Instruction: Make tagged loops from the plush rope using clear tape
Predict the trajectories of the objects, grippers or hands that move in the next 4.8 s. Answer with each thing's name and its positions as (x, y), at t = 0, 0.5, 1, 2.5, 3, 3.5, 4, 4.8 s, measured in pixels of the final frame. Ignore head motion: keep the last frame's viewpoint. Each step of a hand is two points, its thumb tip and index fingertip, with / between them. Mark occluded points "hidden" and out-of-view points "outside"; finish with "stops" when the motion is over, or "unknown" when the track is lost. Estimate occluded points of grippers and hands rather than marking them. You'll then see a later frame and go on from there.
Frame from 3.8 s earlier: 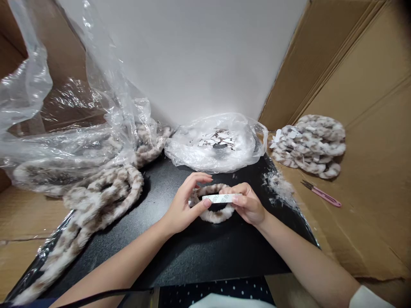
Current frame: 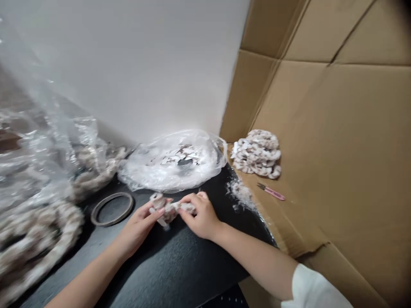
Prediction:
plush rope loop with tail and tag: (173, 209) (173, 207) (174, 217) (178, 219) stops
round plush rope loop: hidden hidden hidden (165, 188) (164, 176) (152, 174) (147, 188) (143, 181)
left hand: (165, 206)/(170, 202) (160, 208)/(161, 216) (167, 212)/(160, 225) (150, 147)/(159, 147) (148, 156)/(156, 170) (152, 157)/(154, 149) (152, 158)/(154, 162) (149, 164)/(145, 164)
right hand: (180, 209)/(180, 205) (175, 218)/(178, 211) (183, 202)/(186, 203) (154, 151)/(160, 148) (169, 140)/(176, 148) (158, 149)/(166, 150) (154, 158)/(149, 155) (159, 159)/(153, 161)

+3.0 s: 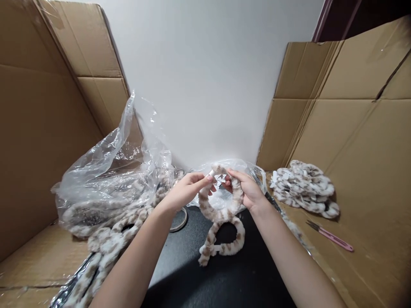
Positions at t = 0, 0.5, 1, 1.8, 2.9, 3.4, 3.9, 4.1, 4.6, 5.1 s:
round plush rope loop: (221, 195) (215, 192) (214, 201) (213, 195) (217, 186) (218, 185) (223, 191) (226, 191) (227, 187) (211, 197)
left hand: (214, 178)/(215, 190) (218, 179)/(216, 174) (219, 180)/(216, 183) (218, 184)/(213, 184) (220, 188)/(217, 193) (220, 192)/(207, 201) (222, 198)/(215, 206) (224, 199)/(221, 204) (221, 183)/(212, 195) (215, 176)/(209, 190)
right hand: (225, 168)/(228, 174) (221, 174)/(222, 175) (220, 180)/(217, 178) (223, 181)/(219, 182) (230, 183)/(222, 182) (228, 188)/(224, 191) (228, 189)/(230, 198) (229, 190)/(231, 199) (238, 173)/(234, 172) (221, 183)/(214, 182)

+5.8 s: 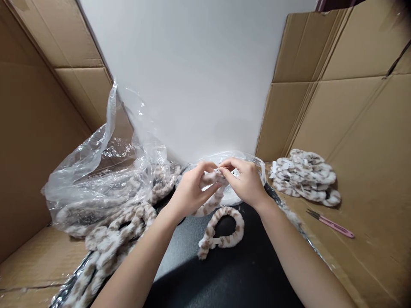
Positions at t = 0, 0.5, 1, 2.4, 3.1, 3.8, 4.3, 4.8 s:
round plush rope loop: (209, 192) (210, 192) (207, 200) (209, 193) (209, 194) (213, 198) (217, 198) (220, 198)
left hand: (220, 183)/(218, 171) (217, 180)/(216, 182) (216, 180)/(212, 186) (212, 173)/(213, 174) (212, 174)/(214, 172) (217, 179)/(216, 177) (212, 186)/(214, 186) (212, 184)/(213, 188)
right hand: (221, 169)/(218, 172) (219, 171)/(216, 175) (216, 173)/(213, 178) (213, 177)/(211, 183) (214, 179)/(211, 186) (219, 176)/(213, 178) (220, 182)/(222, 190) (222, 184)/(224, 192)

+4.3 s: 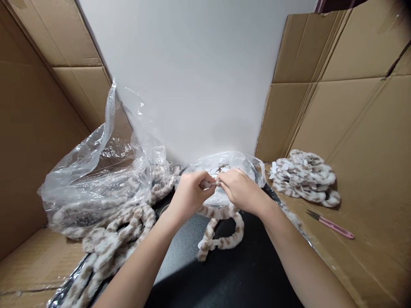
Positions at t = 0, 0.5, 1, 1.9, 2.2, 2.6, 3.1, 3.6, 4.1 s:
round plush rope loop: (217, 199) (219, 199) (217, 202) (224, 211) (224, 212) (223, 211) (225, 211) (230, 213) (231, 204)
left hand: (212, 186)/(214, 187) (212, 185)/(213, 189) (216, 184)/(214, 188) (222, 187)/(215, 199) (223, 192)/(215, 203) (222, 196)/(216, 207) (220, 192)/(215, 198) (228, 187)/(225, 207) (223, 182)/(223, 202)
right hand: (220, 183)/(222, 191) (222, 184)/(224, 193) (225, 184)/(220, 177) (223, 183)/(215, 189) (219, 188)/(220, 193) (220, 189)/(225, 195) (221, 184)/(229, 193) (227, 180)/(226, 173) (236, 183)/(233, 187)

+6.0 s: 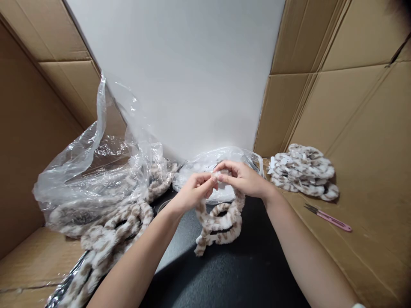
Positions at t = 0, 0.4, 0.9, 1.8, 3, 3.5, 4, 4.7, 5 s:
round plush rope loop: (220, 203) (223, 203) (225, 201) (215, 182) (286, 147) (306, 154) (385, 98) (297, 161) (297, 161)
left hand: (220, 178)/(216, 191) (216, 173)/(219, 191) (220, 178)/(221, 194) (204, 168)/(204, 175) (209, 172)/(209, 164) (213, 177)/(213, 171) (206, 170)/(207, 167) (208, 179)/(210, 179) (210, 221)/(219, 215)
right hand: (217, 177)/(214, 176) (216, 177)/(215, 176) (218, 176)/(216, 176) (221, 166)/(218, 162) (290, 140)/(287, 145) (312, 150)/(308, 151) (356, 114)/(353, 111) (267, 173)/(263, 167) (210, 238)/(213, 235)

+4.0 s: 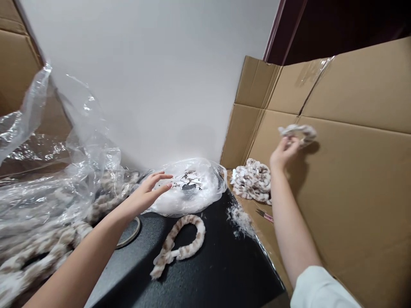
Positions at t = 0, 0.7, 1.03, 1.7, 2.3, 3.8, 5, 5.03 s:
plush rope loop with tail and tag: (182, 242) (182, 242) (180, 243) (182, 240) (178, 243) (169, 297) stops
round plush rope loop: (299, 135) (253, 174) stops
spotted plush rope strand: hidden hidden hidden (16, 290) (16, 289) (152, 285) (143, 281) (143, 269)
left hand: (173, 183)/(174, 179) (174, 192)/(176, 192) (173, 237)/(183, 229) (169, 245)/(176, 238) (69, 256)/(57, 261) (93, 292)/outside (163, 247)/(162, 234) (155, 233)/(154, 228)
right hand: (284, 144)/(283, 142) (229, 185)/(226, 180) (171, 257)/(175, 253) (174, 258)/(173, 261) (171, 255)/(171, 259) (201, 252)/(213, 255) (164, 242)/(164, 246) (169, 235)/(168, 235)

